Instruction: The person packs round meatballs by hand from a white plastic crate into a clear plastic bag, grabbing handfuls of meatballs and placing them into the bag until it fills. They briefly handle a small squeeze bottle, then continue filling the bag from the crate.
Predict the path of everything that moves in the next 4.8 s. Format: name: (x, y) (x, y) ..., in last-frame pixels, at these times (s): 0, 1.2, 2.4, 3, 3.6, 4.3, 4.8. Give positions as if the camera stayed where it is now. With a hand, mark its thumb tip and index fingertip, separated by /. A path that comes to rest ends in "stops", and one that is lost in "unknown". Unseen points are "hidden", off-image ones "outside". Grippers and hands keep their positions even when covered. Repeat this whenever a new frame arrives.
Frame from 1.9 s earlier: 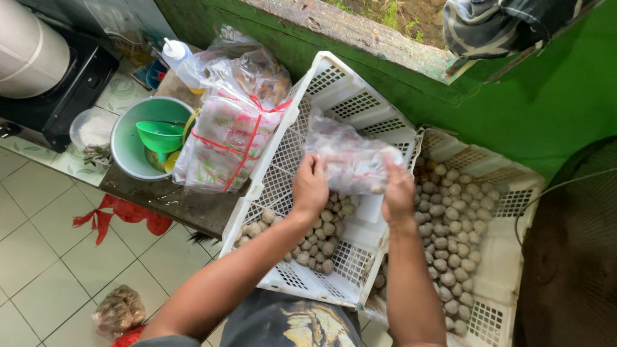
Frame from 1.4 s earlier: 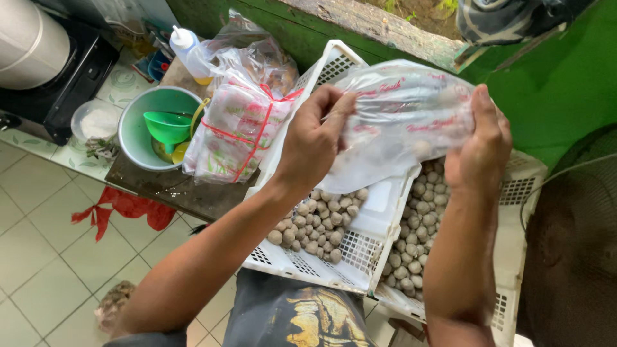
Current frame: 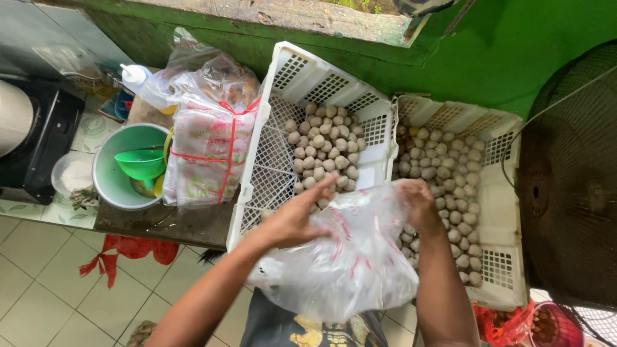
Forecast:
clear plastic bag with red print: (342, 253) (336, 293) (335, 234) (330, 235) (335, 234) (340, 252) (345, 248)
handful of meatballs: hidden hidden hidden (364, 189) (399, 190) hidden hidden
left hand: (330, 235)/(333, 176) (346, 322)/(346, 313) (328, 245)/(335, 239) (316, 238)/(322, 243) (315, 240)/(323, 242) (307, 247)/(324, 242) (320, 250)/(327, 264)
right hand: (404, 178)/(397, 185) (354, 298)/(349, 289) (365, 188)/(360, 168) (352, 211)/(355, 179) (405, 178)/(393, 167) (357, 248)/(357, 224) (347, 164)/(365, 136)

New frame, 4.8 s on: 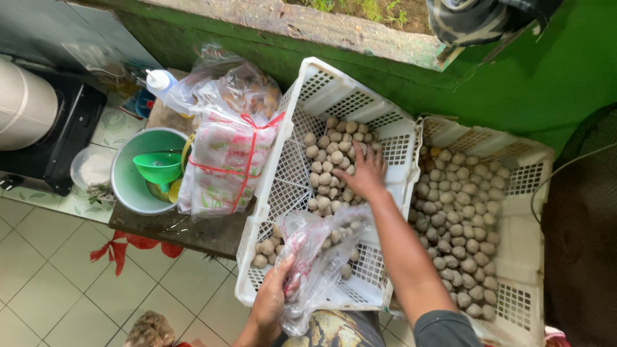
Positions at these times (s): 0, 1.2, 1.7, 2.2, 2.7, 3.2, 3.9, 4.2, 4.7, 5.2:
handful of meatballs: (328, 175) (331, 181) (371, 245) hidden hidden hidden hidden hidden hidden hidden
handful of meatballs: hidden hidden hidden (340, 160) (341, 147) (360, 152) hidden hidden hidden hidden
handful of meatballs: hidden hidden hidden hidden hidden hidden (332, 172) (332, 168) (360, 168) (315, 256)
left hand: (289, 258)/(295, 274) (283, 260)/(297, 261) (295, 249)/(304, 265) (282, 250)/(301, 259) (287, 260)/(306, 263) (276, 251)/(291, 250) (278, 254)/(298, 255) (281, 256)/(299, 257) (277, 259)/(292, 261) (278, 241)/(289, 253)
right hand: (334, 168)/(355, 139) (325, 189)/(325, 170) (386, 230)/(356, 213) (352, 167)/(361, 148) (325, 151)/(340, 135) (367, 135)/(354, 134) (346, 207)/(333, 220) (315, 186)/(321, 160) (361, 159)/(355, 151) (329, 245)/(311, 244)

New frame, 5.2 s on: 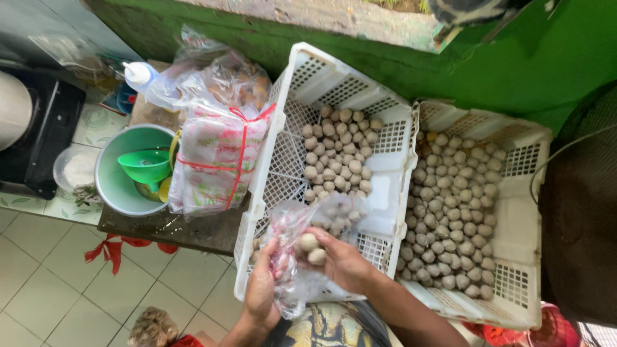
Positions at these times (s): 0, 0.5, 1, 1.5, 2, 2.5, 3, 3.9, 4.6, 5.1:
clear plastic bag with red print: (307, 249) (310, 250) (304, 251) (304, 251) (309, 251) (310, 252) (307, 246) (311, 246) (338, 264) (334, 266)
handful of meatballs: hidden hidden (341, 176) (337, 175) (350, 173) (371, 172) hidden hidden hidden hidden
left hand: (273, 236)/(285, 247) (267, 242)/(289, 234) (268, 237)/(281, 241) (268, 243)/(278, 251) (269, 243)/(277, 255) (272, 241)/(279, 254) (267, 237)/(277, 247) (271, 240)/(286, 242) (290, 266)/(300, 225) (298, 278)/(288, 236)
right hand: (324, 237)/(307, 237) (342, 174)/(347, 163) (304, 233)/(302, 219) (319, 186)/(330, 169) (345, 173)/(351, 164) (391, 162)/(376, 153) (325, 236)/(323, 207) (348, 219)/(354, 184) (384, 296)/(384, 268) (325, 196)/(344, 179)

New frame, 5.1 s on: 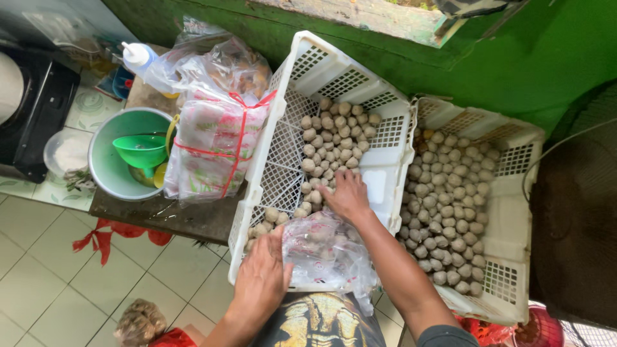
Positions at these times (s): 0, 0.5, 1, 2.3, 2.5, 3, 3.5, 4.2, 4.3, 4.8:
handful of meatballs: hidden (341, 184) (364, 185) hidden hidden hidden hidden hidden hidden hidden
handful of meatballs: hidden hidden hidden hidden (321, 172) (313, 157) (328, 160) (360, 168) (364, 167) (359, 243)
left hand: (290, 266)/(281, 223) (312, 255)/(320, 238) (293, 243)/(303, 247) (296, 267)/(295, 252) (293, 263)/(297, 256) (284, 262)/(298, 278) (281, 261)/(298, 256) (283, 256)/(297, 268) (282, 256)/(296, 267) (295, 245)/(314, 238)
right hand: (319, 188)/(339, 173) (335, 197)/(334, 177) (380, 173)/(358, 160) (375, 212)/(370, 189) (357, 169)/(358, 155) (295, 169)/(307, 146) (318, 161)/(319, 145) (356, 173)/(360, 156) (360, 172)/(362, 154) (383, 218)/(347, 221)

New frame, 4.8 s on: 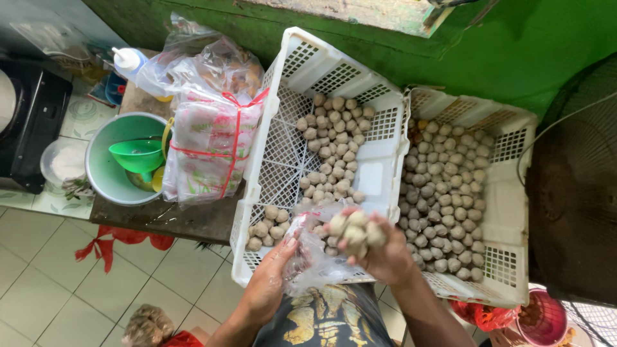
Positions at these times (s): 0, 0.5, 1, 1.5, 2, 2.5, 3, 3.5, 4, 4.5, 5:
handful of meatballs: hidden (312, 133) (301, 132) (340, 146) hidden hidden hidden hidden hidden hidden hidden
handful of meatballs: hidden hidden hidden hidden hidden hidden (331, 113) (333, 116) (338, 118) (375, 147) (321, 235)
left hand: (293, 240)/(311, 232) (279, 257)/(296, 251) (279, 262)/(291, 247) (275, 255)/(288, 243) (281, 255)/(299, 244) (283, 261)/(296, 246) (273, 260)/(288, 245) (262, 275)/(275, 260) (265, 274)/(277, 258) (272, 257)/(285, 242) (292, 246)/(308, 225)
right hand: (378, 209)/(343, 213) (344, 151)/(341, 161) (291, 145)/(287, 128) (358, 140)/(338, 133) (330, 221)/(323, 227) (314, 155)/(314, 150) (331, 131)/(340, 118) (317, 129)/(324, 102) (331, 128)/(326, 114) (405, 135)/(378, 128) (313, 257)/(316, 218)

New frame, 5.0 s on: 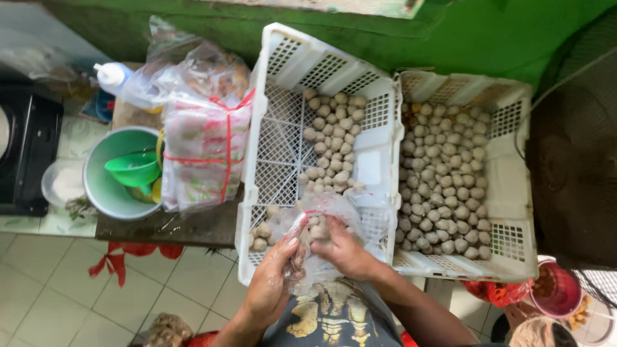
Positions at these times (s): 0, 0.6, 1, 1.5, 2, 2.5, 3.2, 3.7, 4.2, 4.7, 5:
handful of meatballs: hidden (314, 129) (311, 138) (348, 126) (359, 146) hidden hidden hidden hidden hidden hidden
handful of meatballs: hidden hidden hidden hidden hidden hidden (318, 134) (318, 149) (331, 145) hidden hidden
left hand: (291, 244)/(304, 222) (287, 271)/(299, 250) (289, 267)/(301, 249) (289, 260)/(303, 239) (289, 256)/(302, 240) (285, 240)/(297, 227) (275, 275)/(280, 261) (277, 274)/(290, 250) (282, 265)/(293, 239) (276, 256)/(278, 259) (280, 263)/(286, 262)
right hand: (312, 252)/(311, 214) (297, 137)/(315, 116) (301, 150)/(304, 133) (350, 121)/(348, 118) (382, 132)/(362, 125) (313, 269)/(298, 244) (303, 143)/(313, 122) (314, 165)/(304, 147) (353, 138)/(329, 133) (351, 185)/(341, 195) (340, 168)/(345, 155)

